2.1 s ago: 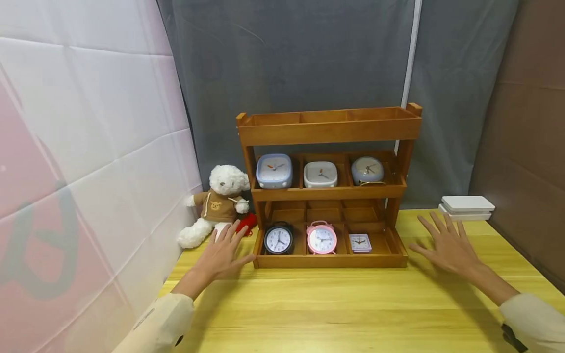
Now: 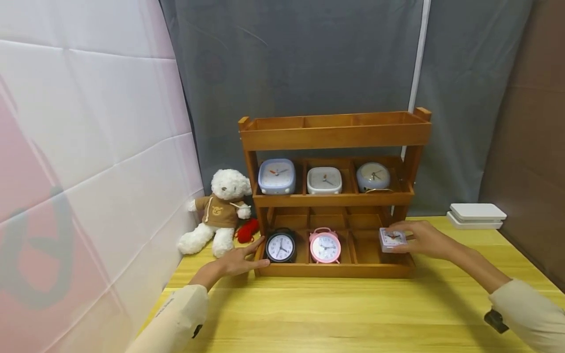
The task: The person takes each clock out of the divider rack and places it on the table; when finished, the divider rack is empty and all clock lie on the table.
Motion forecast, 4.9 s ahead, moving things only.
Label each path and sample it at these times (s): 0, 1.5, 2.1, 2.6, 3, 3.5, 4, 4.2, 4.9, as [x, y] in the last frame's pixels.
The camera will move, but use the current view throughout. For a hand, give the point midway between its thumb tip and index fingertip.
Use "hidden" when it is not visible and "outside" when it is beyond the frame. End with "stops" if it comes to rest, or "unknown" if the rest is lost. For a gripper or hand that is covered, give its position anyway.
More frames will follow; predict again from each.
small lilac square clock: [393, 238] [412, 235] stops
pink round alarm clock: [325, 247] [325, 247] [325, 247] [325, 247] [325, 247] [326, 247] [325, 244] [325, 244] [334, 236]
right hand: [375, 241] [395, 235] [393, 233] [354, 239] [325, 244] [313, 246] [312, 249] [311, 248] [320, 239]

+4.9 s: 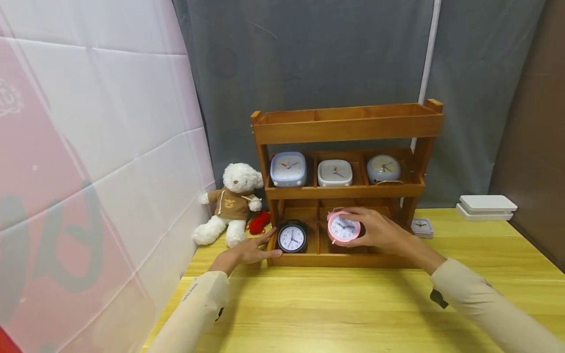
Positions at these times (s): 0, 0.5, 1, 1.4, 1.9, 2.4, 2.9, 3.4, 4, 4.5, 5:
pink round alarm clock: [344, 227] [380, 230] [423, 226] [451, 226] [459, 231] [450, 228] stops
right hand: [330, 231] [365, 232] [406, 229] [434, 228] [446, 231] [437, 228] [434, 226] [427, 224] [411, 228] [380, 230] [346, 228]

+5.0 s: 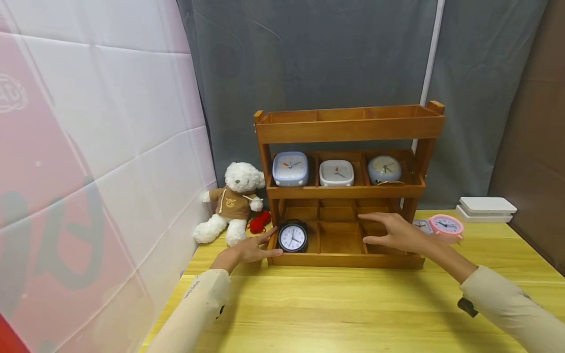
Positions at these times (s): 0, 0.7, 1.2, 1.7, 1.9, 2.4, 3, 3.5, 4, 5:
black round clock: [293, 237] [293, 237] [293, 238] [292, 238] [292, 237] [296, 232] [317, 230] [343, 230] [382, 232] [446, 239]
right hand: [347, 227] [306, 229] [285, 236] [278, 237] [278, 238] [282, 234] [302, 232] [328, 233] [364, 233] [427, 240]

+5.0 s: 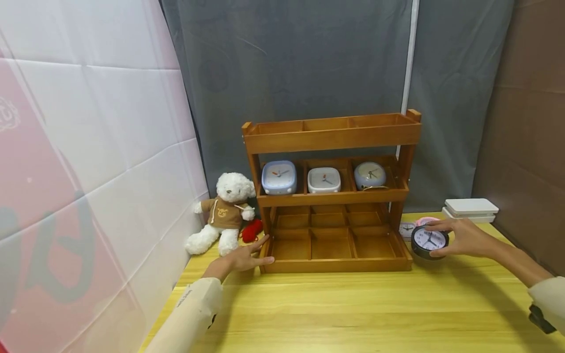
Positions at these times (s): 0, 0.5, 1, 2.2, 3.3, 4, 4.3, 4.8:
black round clock: [430, 240] [429, 248] [422, 252] stops
right hand: [414, 242] [412, 250] [408, 249] [404, 234] [378, 172] [354, 172] [352, 173] [354, 165]

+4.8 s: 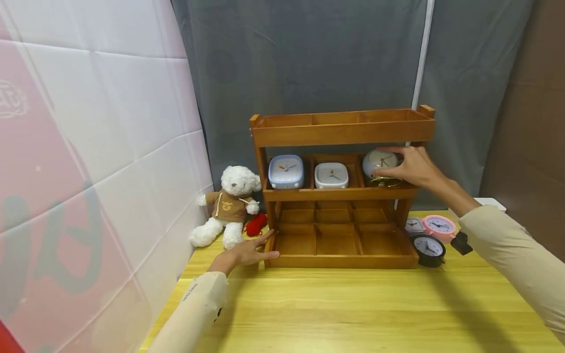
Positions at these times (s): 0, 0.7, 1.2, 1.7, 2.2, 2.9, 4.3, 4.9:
gray round clock with gold stand: [380, 164] [390, 169] [416, 185] [446, 200] [464, 227] [466, 248] stops
right hand: [363, 162] [371, 167] [397, 185] [428, 199] [444, 224] [444, 241] [428, 227] [416, 198]

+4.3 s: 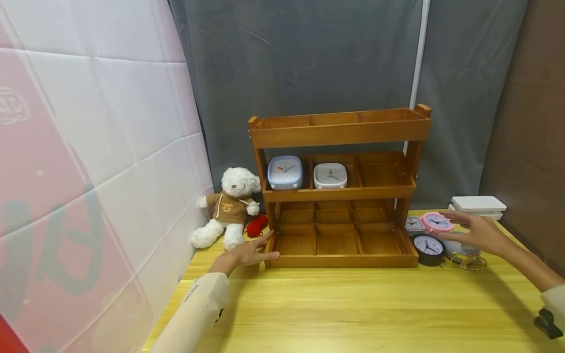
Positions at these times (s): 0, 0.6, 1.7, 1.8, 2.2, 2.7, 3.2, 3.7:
right hand: [427, 225] [415, 197] [337, 174] [331, 175] [315, 176] [312, 176] [311, 176] [313, 172]

